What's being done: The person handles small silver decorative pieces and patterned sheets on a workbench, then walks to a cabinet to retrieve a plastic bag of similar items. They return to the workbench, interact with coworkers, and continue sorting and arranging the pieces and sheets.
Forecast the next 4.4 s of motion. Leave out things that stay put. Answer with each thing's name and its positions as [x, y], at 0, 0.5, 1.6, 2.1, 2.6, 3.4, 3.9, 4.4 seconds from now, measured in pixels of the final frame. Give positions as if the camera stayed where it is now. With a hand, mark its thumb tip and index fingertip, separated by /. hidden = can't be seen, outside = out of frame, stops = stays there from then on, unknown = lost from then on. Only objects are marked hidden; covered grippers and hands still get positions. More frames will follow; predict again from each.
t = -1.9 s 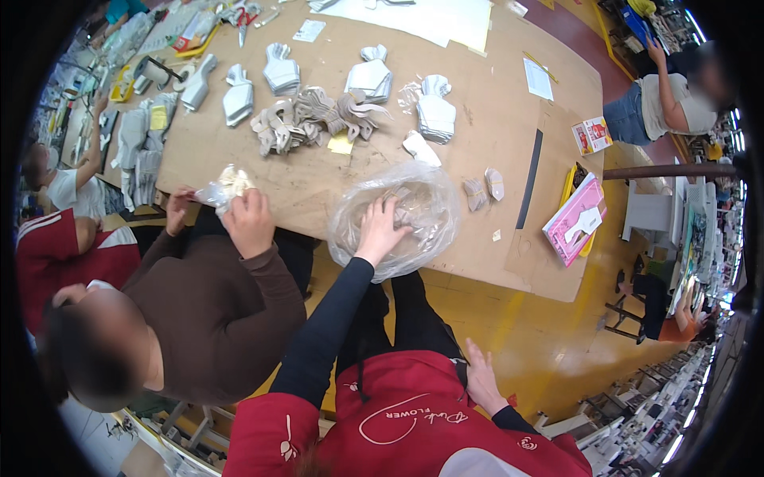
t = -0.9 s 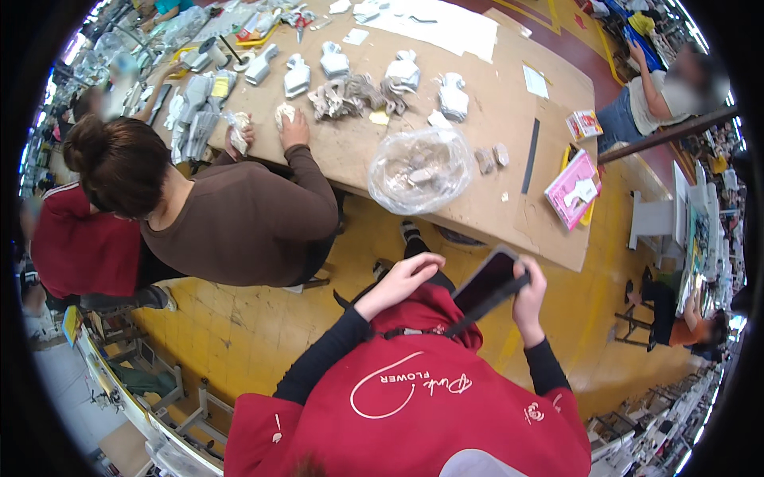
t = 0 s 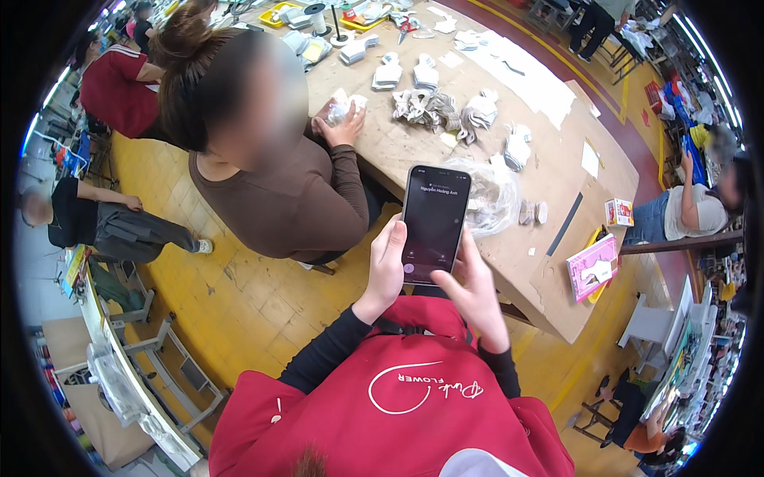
black smartphone: [433, 225] [453, 205] [495, 210] [507, 192] [507, 198] [661, 281] [673, 322] [667, 305]
bundle of beige oval pieces: [471, 205] [471, 205] [471, 205] [471, 205] [471, 205] [471, 205] [471, 205] [468, 188]
left hand: [397, 220]/[419, 216] [423, 219]/[425, 200] [464, 212]/[483, 209] [482, 204]/[488, 189] [488, 209]/[498, 196] [504, 250]/[507, 242] [479, 232]/[479, 225] [463, 198]/[462, 179]
right hand: [441, 274]/[465, 220] [449, 260]/[471, 204] [484, 258]/[521, 193] [497, 248]/[526, 179] [546, 214]/[494, 195] [681, 276]/[663, 230] [679, 339]/[688, 297] [675, 331]/[683, 290]

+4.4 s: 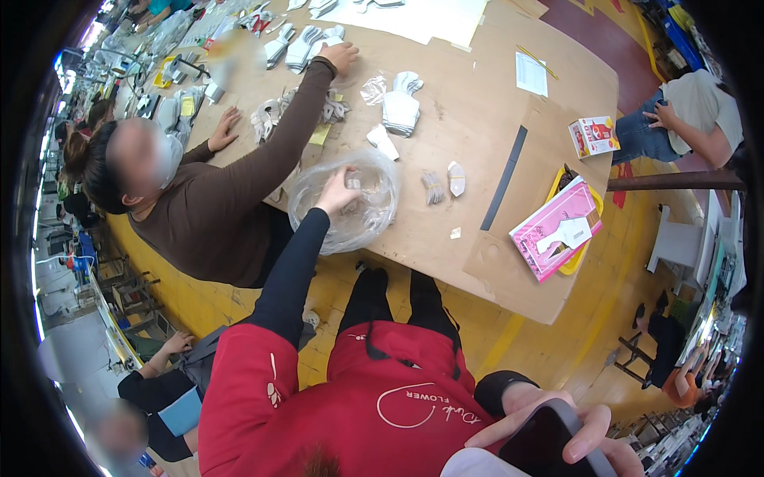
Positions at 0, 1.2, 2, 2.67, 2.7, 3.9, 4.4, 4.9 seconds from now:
black smartphone: [552, 444] [554, 429] [545, 440] [557, 455] [557, 456] [536, 456] [523, 450] [523, 230]
bundle of grey-beige pieces: [433, 187] [433, 187] [433, 187] [443, 212] [443, 212] hidden hidden hidden
bundle of pale pinkish oval pieces: [456, 179] [456, 179] [456, 179] [456, 179] [456, 179] [456, 179] [424, 187] hidden
bundle of beige oval pieces: [355, 181] [386, 224] [396, 198] [437, 207] [437, 207] hidden hidden hidden
left hand: [356, 193]/[353, 169] [389, 229]/[373, 200] [406, 209]/[394, 183] [441, 221]/[436, 189] [440, 222]/[434, 190] [430, 192]/[412, 163] [425, 205]/[424, 189] [345, 200]/[344, 188]
right hand: [562, 476]/[577, 452] [573, 463]/[599, 444] [573, 476]/[597, 475] outside outside outside outside [522, 307]/[494, 207]

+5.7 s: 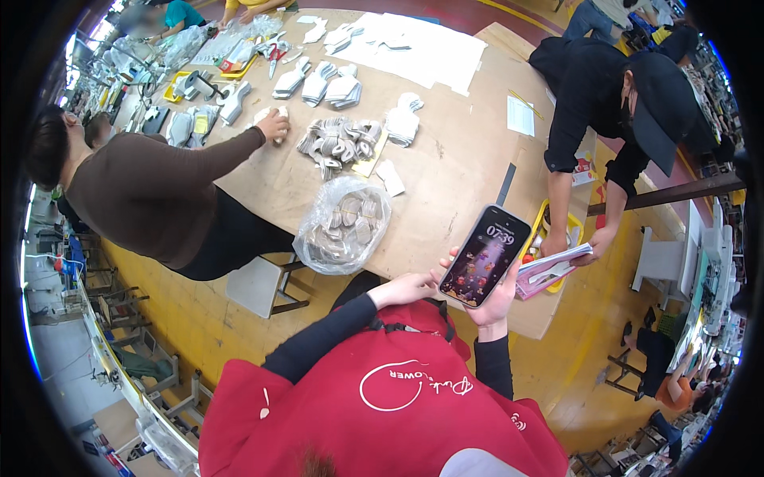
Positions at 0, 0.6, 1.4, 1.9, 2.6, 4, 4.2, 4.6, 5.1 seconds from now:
black smartphone: [485, 256] [489, 285] [459, 305] [470, 308] hidden hidden hidden hidden hidden
stack of white cut pieces: [390, 178] [390, 178] [390, 178] [390, 178] [390, 178] [390, 178] [390, 178] [410, 185] [352, 225]
left hand: [433, 294]/[436, 288] [447, 337]/[426, 336] [427, 307]/[429, 300] [428, 289]/[436, 277] [425, 291]/[433, 281] [322, 248]/[318, 234] [309, 251]/[307, 229] [320, 258]/[314, 244] [355, 196]/[369, 198]
right hand: [527, 260]/[470, 237] [515, 289]/[487, 267] [456, 313]/[458, 305] [454, 317]/[462, 305] [442, 323]/[442, 317] [428, 239]/[428, 240] [409, 186]/[417, 178] [408, 195]/[421, 183] [361, 225]/[370, 201]

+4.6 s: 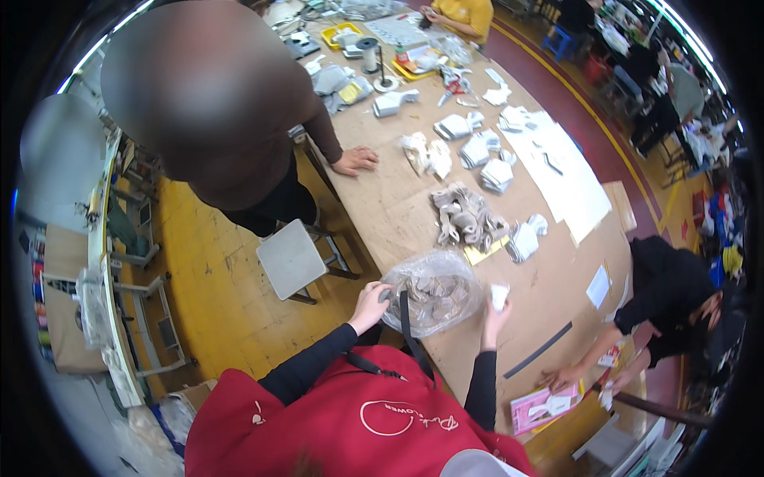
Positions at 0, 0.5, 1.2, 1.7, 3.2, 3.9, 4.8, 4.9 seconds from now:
stack of white cut pieces: [499, 296] [459, 314] [374, 313] [362, 334] [389, 333] [360, 305] [479, 355] [481, 358]
left hand: [389, 303]/[391, 288] [469, 287]/[476, 295] [377, 287]/[380, 295] [355, 306]/[353, 314] [392, 300]/[398, 308] [359, 275]/[360, 284] [409, 363]/[415, 353] [412, 355]/[416, 348]
right hand: [488, 298]/[502, 295] [459, 315]/[475, 298] [378, 332]/[381, 306] [400, 315]/[416, 283] [383, 348]/[385, 318] [385, 329]/[364, 311] [475, 356]/[480, 344] [478, 359]/[483, 347]

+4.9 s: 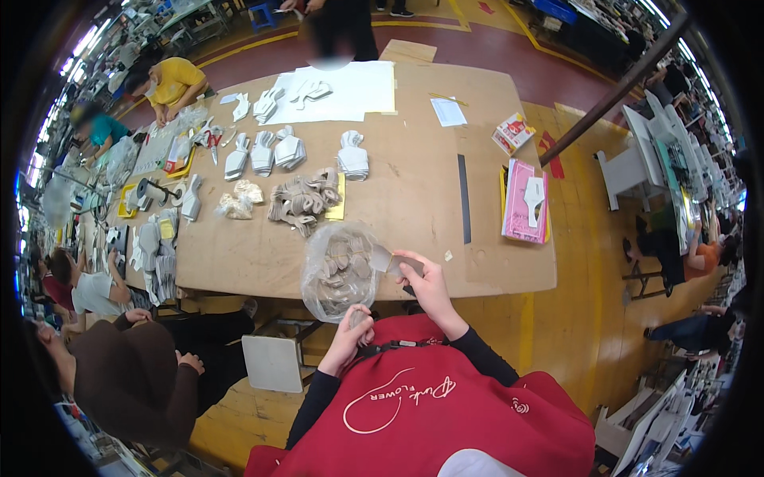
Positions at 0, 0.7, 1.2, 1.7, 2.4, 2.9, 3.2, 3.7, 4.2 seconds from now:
clear plastic bag of beige pieces: [340, 271] [340, 271] [340, 271] [340, 271] [347, 267] [327, 379] [324, 466] outside outside
stack of white cut pieces: [395, 264] [429, 263] [389, 270] [384, 291] [367, 240] [315, 356] [288, 420] outside outside
left hand: [371, 319]/[368, 312] [338, 274]/[339, 267] [362, 273]/[373, 263] [379, 282]/[388, 274] [331, 296]/[331, 297] [320, 381]/[290, 380] [332, 460]/[315, 451] outside outside
right hand: [403, 266]/[396, 255] [436, 267]/[430, 257] [394, 288]/[390, 263] [395, 282]/[395, 263] [371, 232]/[370, 232] [318, 364]/[322, 362] [313, 470]/[311, 466] outside [201, 423]/[202, 419]

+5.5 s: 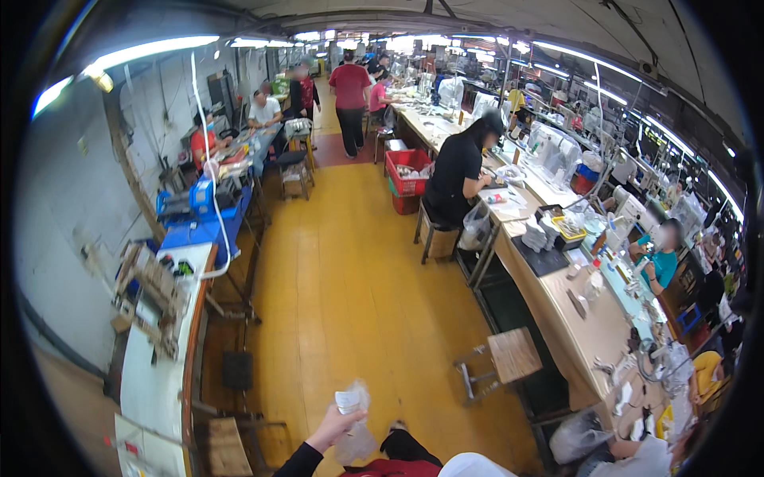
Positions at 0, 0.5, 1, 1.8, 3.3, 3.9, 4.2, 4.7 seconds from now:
clear plastic bag of beige pieces: [355, 429] [359, 272] [336, 192] [349, 137] [408, 115] [418, 118] [421, 123] [417, 129]
stack of white cut pieces: [349, 401] [332, 255] [333, 177] [347, 128] [407, 106] [418, 109] [421, 115] [421, 120]
shiny silver decorative piece: hidden hidden [448, 145] [448, 145] [438, 133] stops
left hand: [363, 412]/[360, 404] [347, 258]/[347, 257] [339, 178]/[338, 180] [349, 127]/[350, 130] [409, 108]/[409, 108] [420, 112]/[419, 111] [424, 117]/[424, 118] [424, 121]/[425, 125]
right hand: [472, 475]/[475, 476] [434, 306]/[436, 306] [422, 311]/[424, 315] [391, 189]/[391, 192] [436, 149]/[436, 152] [464, 148]/[463, 150] [461, 142]/[460, 143] [454, 134]/[452, 135]

